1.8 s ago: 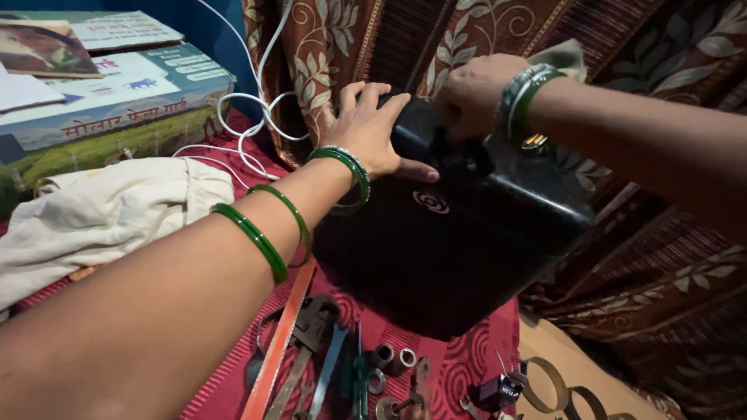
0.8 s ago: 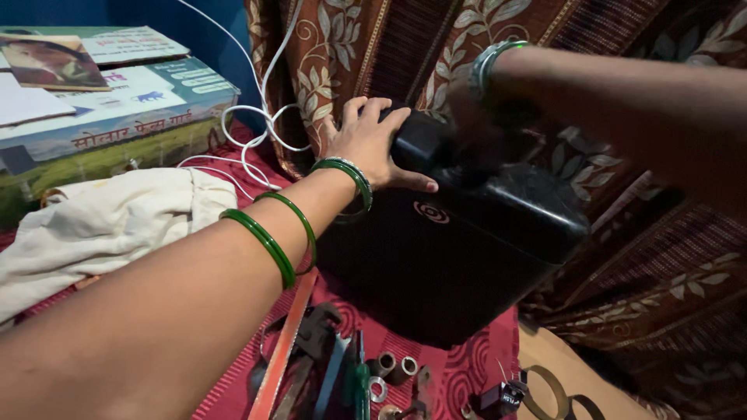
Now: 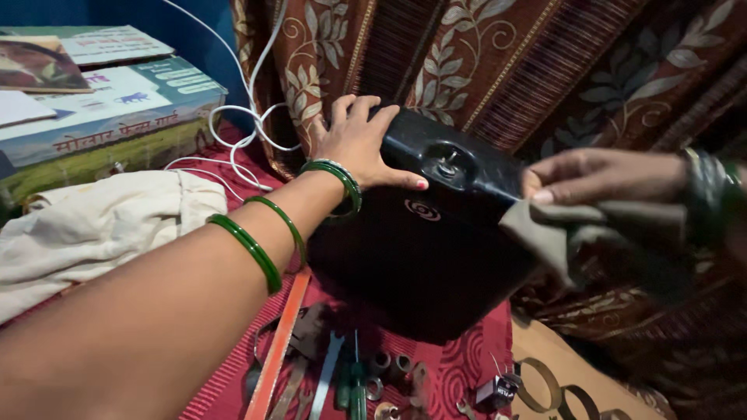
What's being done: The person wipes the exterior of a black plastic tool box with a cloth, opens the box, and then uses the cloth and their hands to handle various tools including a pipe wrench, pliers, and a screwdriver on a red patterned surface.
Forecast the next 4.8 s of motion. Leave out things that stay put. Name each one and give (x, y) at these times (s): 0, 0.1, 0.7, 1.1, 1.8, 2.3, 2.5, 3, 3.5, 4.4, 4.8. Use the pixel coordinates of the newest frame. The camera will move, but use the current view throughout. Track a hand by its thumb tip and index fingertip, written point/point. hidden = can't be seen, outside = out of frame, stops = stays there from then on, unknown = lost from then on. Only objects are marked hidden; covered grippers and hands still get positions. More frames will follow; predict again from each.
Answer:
black plastic tool box: (426, 231) (427, 232) (428, 221) (480, 238) (437, 200) (464, 203) (467, 199) (466, 197) (443, 186) (461, 204) (457, 202)
grey-beige wiping cloth: (572, 239) (570, 251) (519, 211) (423, 247) (531, 201) (399, 132) (379, 156) (398, 229) (480, 215) (410, 126) (381, 143)
left hand: (423, 192)/(392, 107) (423, 192)/(391, 108) (550, 230)/(505, 192) (399, 210)/(414, 237) (563, 234)/(547, 176) (418, 131)/(392, 150) (394, 151)/(372, 173) (411, 218)/(383, 236) (519, 226)/(470, 200) (451, 108)/(402, 99) (380, 108)/(361, 125)
right hand: (535, 205)/(535, 220) (553, 214)/(557, 228) (562, 184)/(538, 192) (556, 175)/(557, 143) (536, 143)/(519, 142) (538, 139)/(529, 137) (539, 141)/(528, 139) (540, 142)/(530, 142) (536, 143)/(524, 142) (533, 143)/(525, 143) (539, 146)/(532, 148)

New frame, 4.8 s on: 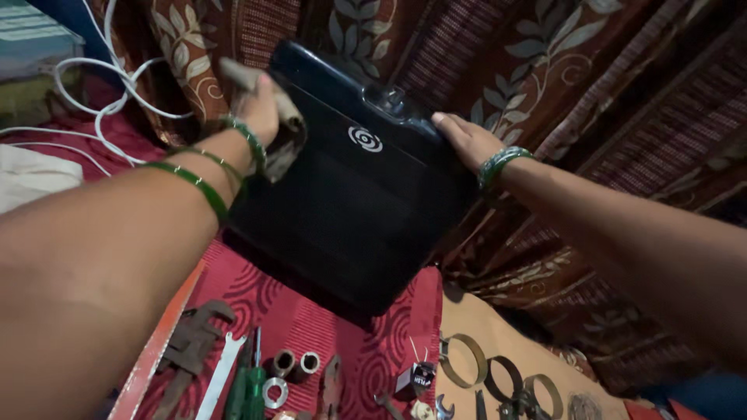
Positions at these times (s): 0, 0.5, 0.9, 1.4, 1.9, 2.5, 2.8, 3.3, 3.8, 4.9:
black plastic tool box: (353, 183) (349, 188) (346, 192) (340, 208) (407, 222) (410, 261) (410, 238) (405, 229) (428, 239) (449, 214)
grey-beige wiping cloth: (271, 117) (255, 182) (245, 200) (237, 142) (296, 158) (395, 133) (349, 139) (255, 233) (394, 144) (274, 208)
left hand: (259, 73)/(246, 95) (241, 137)/(221, 157) (234, 160)/(221, 178) (215, 94)/(219, 114) (280, 129)/(299, 125) (417, 112)/(410, 81) (345, 116)/(356, 116) (252, 200)/(263, 215) (389, 144)/(382, 178) (281, 174)/(305, 194)
right hand: (436, 114)/(436, 117) (431, 117)/(434, 118) (430, 123)/(436, 121) (413, 151)/(434, 124) (506, 173)/(496, 160) (494, 233)/(488, 146) (519, 208)/(502, 151) (532, 228)/(520, 165) (559, 246)/(549, 173) (588, 233)/(558, 231)

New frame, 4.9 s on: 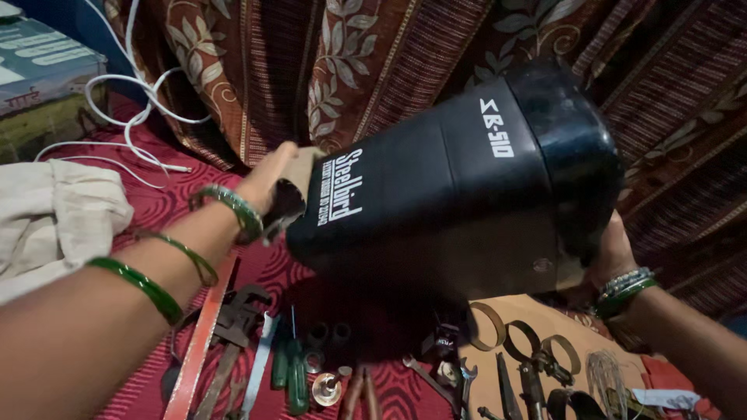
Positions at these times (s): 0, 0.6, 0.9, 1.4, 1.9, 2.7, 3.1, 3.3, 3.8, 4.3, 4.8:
black plastic tool box: (461, 187) (483, 195) (492, 205) (521, 210) (535, 228) (561, 253) (564, 277) (573, 282) (578, 295) (570, 300) (567, 304)
grey-beige wiping cloth: (294, 187) (332, 220) (336, 228) (378, 285) (390, 312) (458, 234) (396, 255) (417, 237) (497, 197) (413, 211) (462, 177)
left hand: (299, 154)/(322, 172) (326, 174)/(351, 200) (341, 186)/(360, 203) (390, 244)/(394, 245) (409, 304)/(404, 267) (461, 201)/(480, 207) (394, 247)/(396, 253) (424, 214)/(425, 228) (508, 177)/(514, 189) (400, 207)/(395, 217) (459, 160)/(463, 165)
right hand: (598, 197)/(569, 198) (598, 222)/(597, 209) (612, 210)/(591, 209) (614, 201)/(597, 204) (621, 202)/(604, 204) (653, 229)/(635, 231) (673, 228)/(655, 231) (664, 213)/(646, 217) (660, 212)/(643, 216) (670, 225)/(652, 230) (679, 234)/(662, 238)

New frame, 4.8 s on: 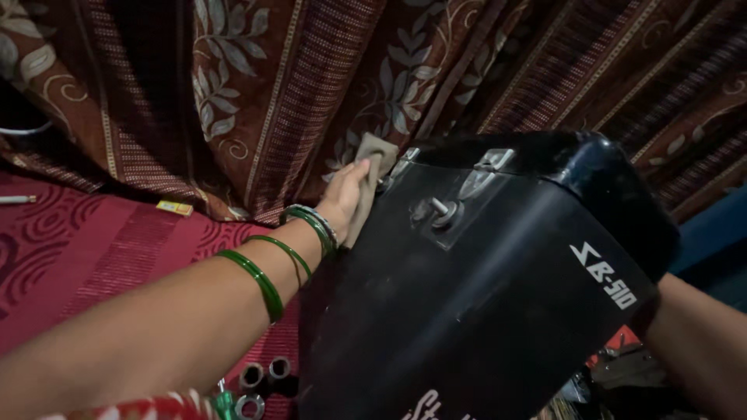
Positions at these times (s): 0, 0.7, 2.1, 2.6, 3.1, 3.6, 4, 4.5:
black plastic tool box: (484, 286) (473, 270) (356, 211) (269, 228) (176, 269) (220, 249) (191, 263) (156, 326)
grey-beige wiping cloth: (369, 181) (296, 270) (110, 304) outside outside outside (104, 267) (361, 332)
left hand: (363, 164)/(368, 166) (291, 282)/(302, 290) (39, 321)/(100, 301) outside outside outside outside/(61, 224) (347, 269)/(325, 271)
right hand: (565, 207)/(552, 212) (547, 185)/(536, 190) (474, 174)/(456, 182) (404, 171)/(387, 124) (199, 174)/(184, 121) (251, 165)/(263, 120) (212, 222)/(225, 140) (410, 324)/(392, 280)

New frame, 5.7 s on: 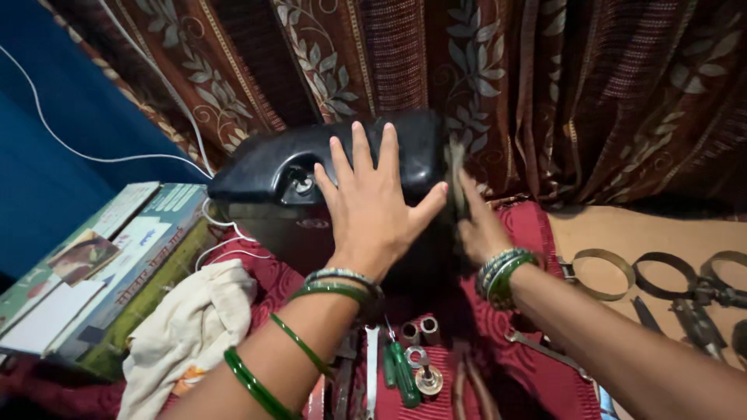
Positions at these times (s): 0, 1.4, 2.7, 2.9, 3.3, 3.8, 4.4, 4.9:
black plastic tool box: (333, 204) (352, 204) (356, 185) (356, 189) (360, 196) (348, 205) (332, 231) (309, 243)
grey-beige wiping cloth: (458, 192) (457, 207) hidden hidden (456, 213) (455, 264) (447, 256) (495, 322)
left hand: (443, 190)/(382, 123) (448, 205)/(391, 139) (457, 210)/(401, 138) (454, 212)/(396, 143) (456, 215)/(398, 146) (448, 191)/(390, 130) (441, 185)/(379, 132) (421, 198)/(382, 137)
right hand: (466, 222)/(460, 168) (470, 220)/(452, 198) (411, 149)/(391, 147) (412, 151)/(395, 156) (448, 211)/(445, 217) (466, 253)/(463, 247) (478, 252)/(448, 218) (534, 292)/(503, 260)

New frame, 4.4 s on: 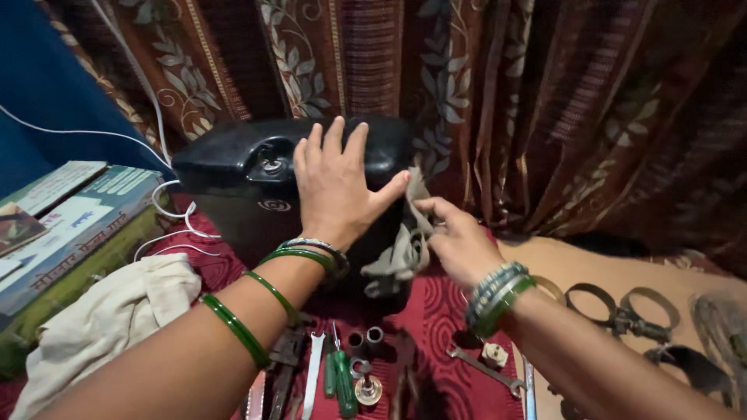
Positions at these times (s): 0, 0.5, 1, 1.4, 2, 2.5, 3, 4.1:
black plastic tool box: (303, 204) (279, 213) (276, 215) (272, 209) (272, 202) (272, 208) (273, 210) (286, 215)
grey-beige wiping cloth: (403, 243) (438, 301) (420, 270) (421, 260) (393, 272) (420, 119) (332, 151) (175, 179)
left hand: (405, 174)/(357, 121) (387, 181)/(359, 126) (378, 191)/(357, 133) (354, 191)/(321, 135) (343, 194)/(281, 134) (304, 188)/(242, 137) (285, 215)/(212, 154) (176, 182)/(159, 172)
right hand: (429, 242)/(408, 210) (472, 275)/(450, 249) (423, 230)/(431, 214) (424, 201)/(434, 178) (372, 222)/(405, 182) (433, 83)/(430, 65) (358, 182)/(333, 161) (330, 161)/(346, 117)

